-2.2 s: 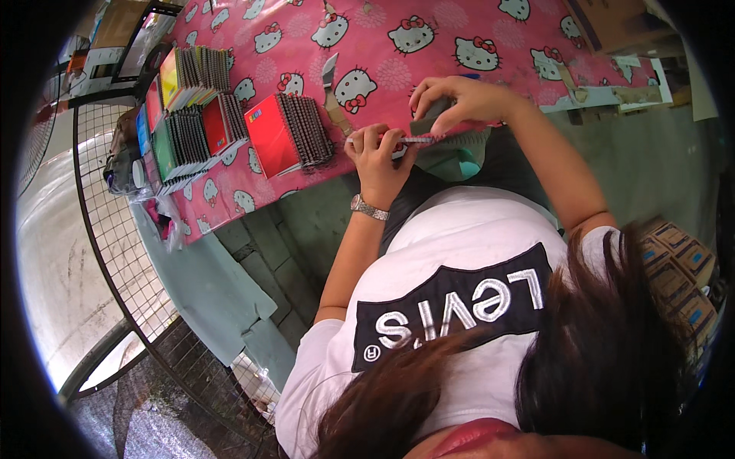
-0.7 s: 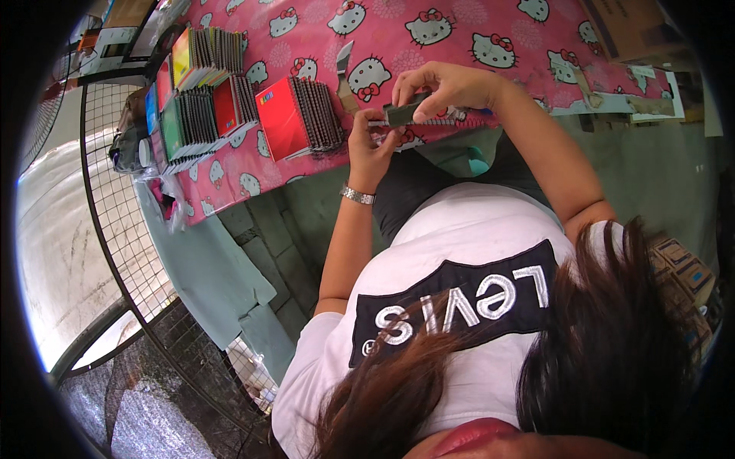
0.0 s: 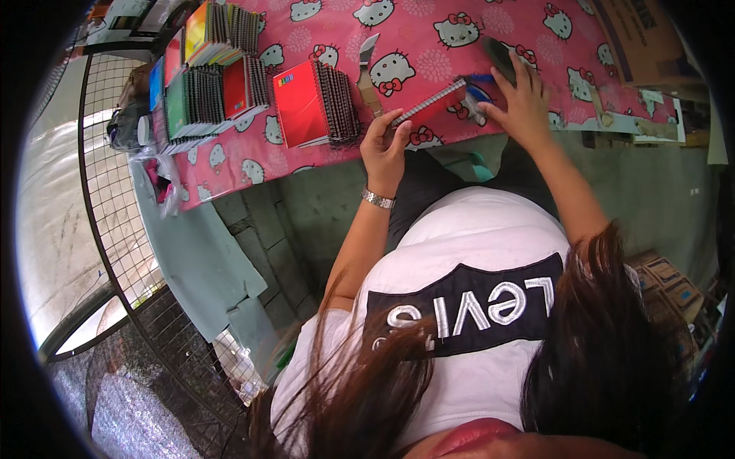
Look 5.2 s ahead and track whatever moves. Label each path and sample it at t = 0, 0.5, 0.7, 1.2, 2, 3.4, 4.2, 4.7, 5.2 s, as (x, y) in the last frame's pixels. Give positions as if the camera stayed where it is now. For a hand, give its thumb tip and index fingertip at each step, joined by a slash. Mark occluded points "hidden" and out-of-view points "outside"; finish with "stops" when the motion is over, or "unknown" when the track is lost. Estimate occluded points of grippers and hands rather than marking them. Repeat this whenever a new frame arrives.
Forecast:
red spiral notebook: (432, 106) (428, 103) (434, 102) (420, 97) (292, 109) (284, 103) (284, 103) (293, 96) (286, 106)
blue-handled pliers: (477, 92) (468, 103) (435, 148) (438, 162) outside hidden (395, 63) (373, 110) (332, 102)
dark green pad: (498, 57) (504, 70) (504, 70) (504, 70) outside hidden hidden hidden hidden
left hand: (407, 123)/(401, 112) (403, 124)/(397, 110) (405, 127)/(401, 110) (396, 131)/(392, 116) (287, 140)/(273, 137) unknown
right hand: (485, 107)/(495, 73) (474, 128)/(474, 93) (442, 162)/(434, 124) (436, 153)/(420, 148) outside unknown

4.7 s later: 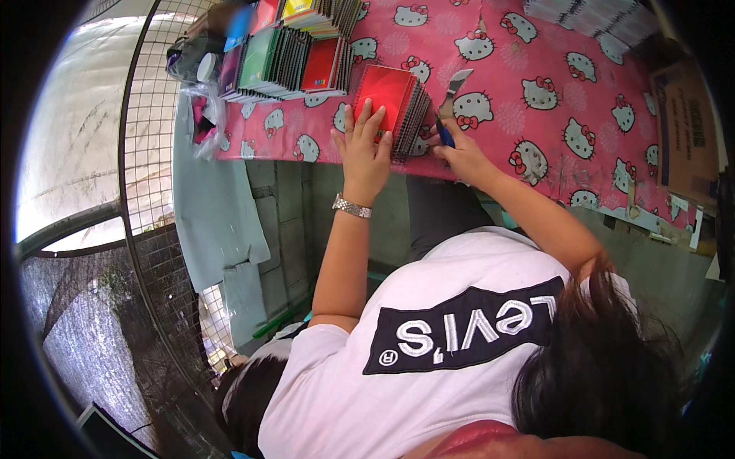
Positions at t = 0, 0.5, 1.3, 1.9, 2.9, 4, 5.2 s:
blue-handled pliers: (444, 135) (414, 116) (415, 142) (420, 142) (420, 146) stops
left hand: (389, 135)/(383, 109) (396, 149)/(383, 156) (386, 150)/(383, 148) (376, 153)/(379, 149) (387, 154)/(387, 151) (399, 155)/(395, 154) (400, 157)/(397, 153)
right hand: (434, 148)/(431, 132) (421, 129)/(414, 107) (431, 135)/(423, 123) (435, 134)/(428, 124) (431, 133)/(429, 128) (437, 138)/(436, 135) (437, 139)/(433, 133)

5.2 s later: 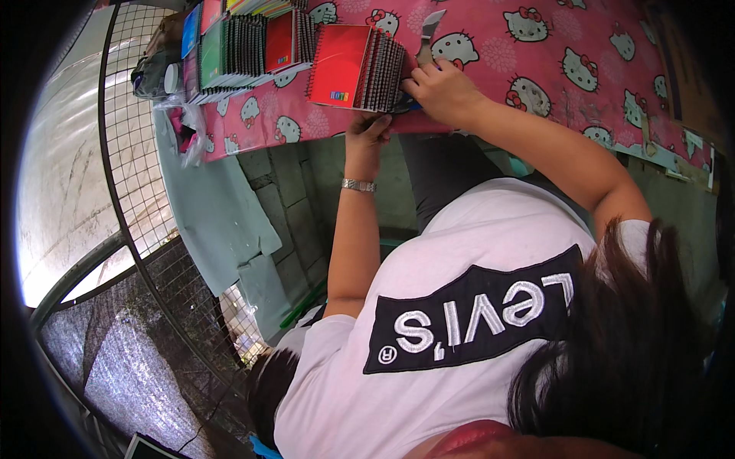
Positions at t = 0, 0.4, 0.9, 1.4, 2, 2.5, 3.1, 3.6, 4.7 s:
blue-handled pliers: (409, 103) (410, 102) (410, 101) (451, 103) (436, 112) (405, 110) (399, 107) stops
left hand: (386, 118)/(381, 115) (384, 118)/(379, 116) (391, 120)/(388, 117) (265, 128)/(265, 125) (337, 77)/(329, 66) (379, 88)/(368, 75) (377, 92)/(366, 77) (378, 94)/(365, 76) (382, 93)/(366, 61)
right hand: (421, 92)/(416, 86) (421, 90)/(418, 85) (420, 92)/(417, 86) (460, 109)/(449, 87) (442, 123)/(431, 94) (406, 124)/(396, 97) (407, 122)/(402, 111) (409, 122)/(403, 106) (411, 121)/(407, 104)

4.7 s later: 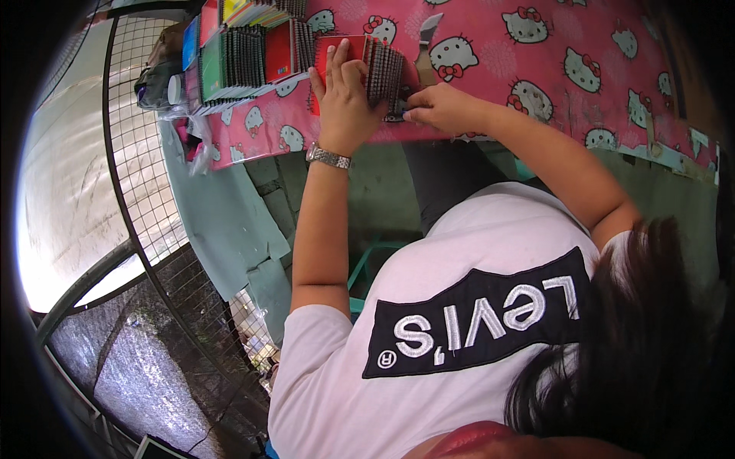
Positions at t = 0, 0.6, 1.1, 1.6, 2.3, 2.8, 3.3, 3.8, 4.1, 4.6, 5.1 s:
red spiral notebook: (345, 64) (345, 64) (345, 64) (345, 64) (345, 64) (345, 64) (345, 64) (339, 84) (337, 110) (335, 105) (327, 91)
stack of red spiral notebooks: (373, 78) (373, 78) (373, 78) (373, 78) (373, 78) (373, 78) (373, 78) (368, 83) (356, 107) (351, 105) (351, 94)
blue-handled pliers: (403, 111) (417, 114) (415, 111) (416, 113) (409, 111) (407, 109) (408, 105) (413, 77) (391, 54) (405, 73) (393, 55)
left hand: (382, 100)/(364, 70) (383, 101)/(362, 68) (379, 102)/(360, 65) (378, 101)/(362, 64) (378, 102)/(362, 66) (379, 101)/(362, 66) (336, 69)/(317, 52) (311, 110)/(341, 93) (321, 144)/(338, 117) (292, 122)/(324, 111) (320, 151)/(338, 145)
right hand: (411, 128)/(407, 111) (420, 125)/(409, 103) (415, 122)/(411, 103) (419, 127)/(411, 103) (414, 125)/(412, 111) (414, 126)/(412, 111) (414, 125)/(420, 112) (403, 66)/(398, 73) (382, 40)/(379, 50) (395, 50)/(390, 59) (379, 71)/(381, 56)

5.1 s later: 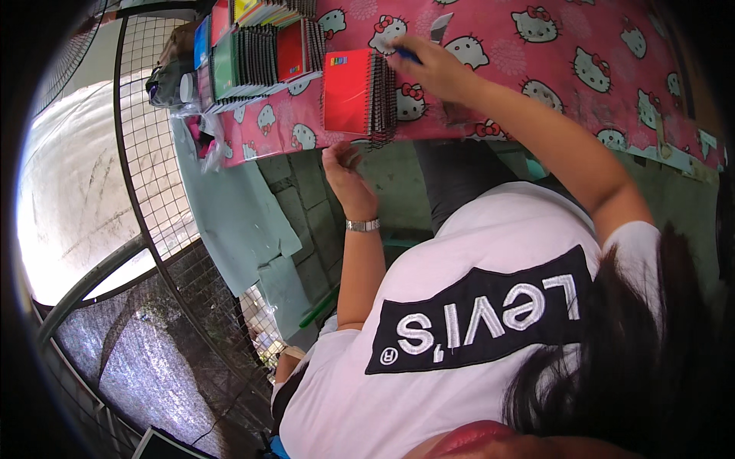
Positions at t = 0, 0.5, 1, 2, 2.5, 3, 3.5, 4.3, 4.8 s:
blue-handled pliers: (405, 54) (396, 117) (382, 121) (393, 120) (397, 121) (400, 118) (402, 119) (406, 115) (407, 113)
left hand: (333, 148)/(350, 142) (372, 135)/(372, 137) (368, 137)/(368, 135) (378, 137)/(374, 133) (381, 139)/(375, 134) (384, 136)/(379, 134) stops
right hand: (392, 69)/(393, 55) (410, 113)/(392, 98) (402, 106)/(401, 103) (410, 103)/(408, 100) (413, 105)/(411, 100) (419, 104)/(415, 99) (415, 107)/(414, 104) (421, 105)/(420, 102) (423, 104)/(422, 100)

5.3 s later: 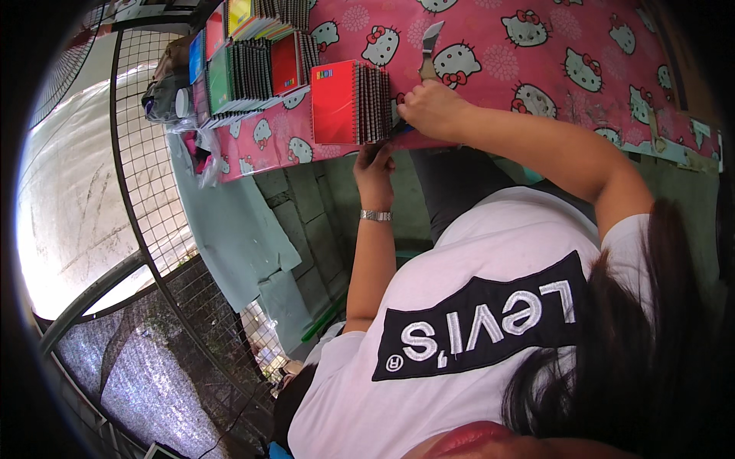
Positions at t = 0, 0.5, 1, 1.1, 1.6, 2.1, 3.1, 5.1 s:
blue-handled pliers: (401, 126) (401, 128) (402, 126) (419, 119) (452, 116) (426, 120) (399, 132) (403, 132)
left hand: (389, 147)/(384, 143) (389, 146)/(385, 144) (393, 142)/(388, 142) (391, 145)/(390, 146) (178, 185)/(198, 169) (309, 93)/(302, 88) (370, 110)/(357, 99) (372, 119)/(353, 86)
right hand: (414, 115)/(416, 113) (417, 118)/(418, 115) (421, 122)/(424, 120) (432, 117)/(432, 109) (460, 125)/(451, 104) (435, 132)/(426, 105) (395, 146)/(394, 123) (412, 150)/(408, 135)

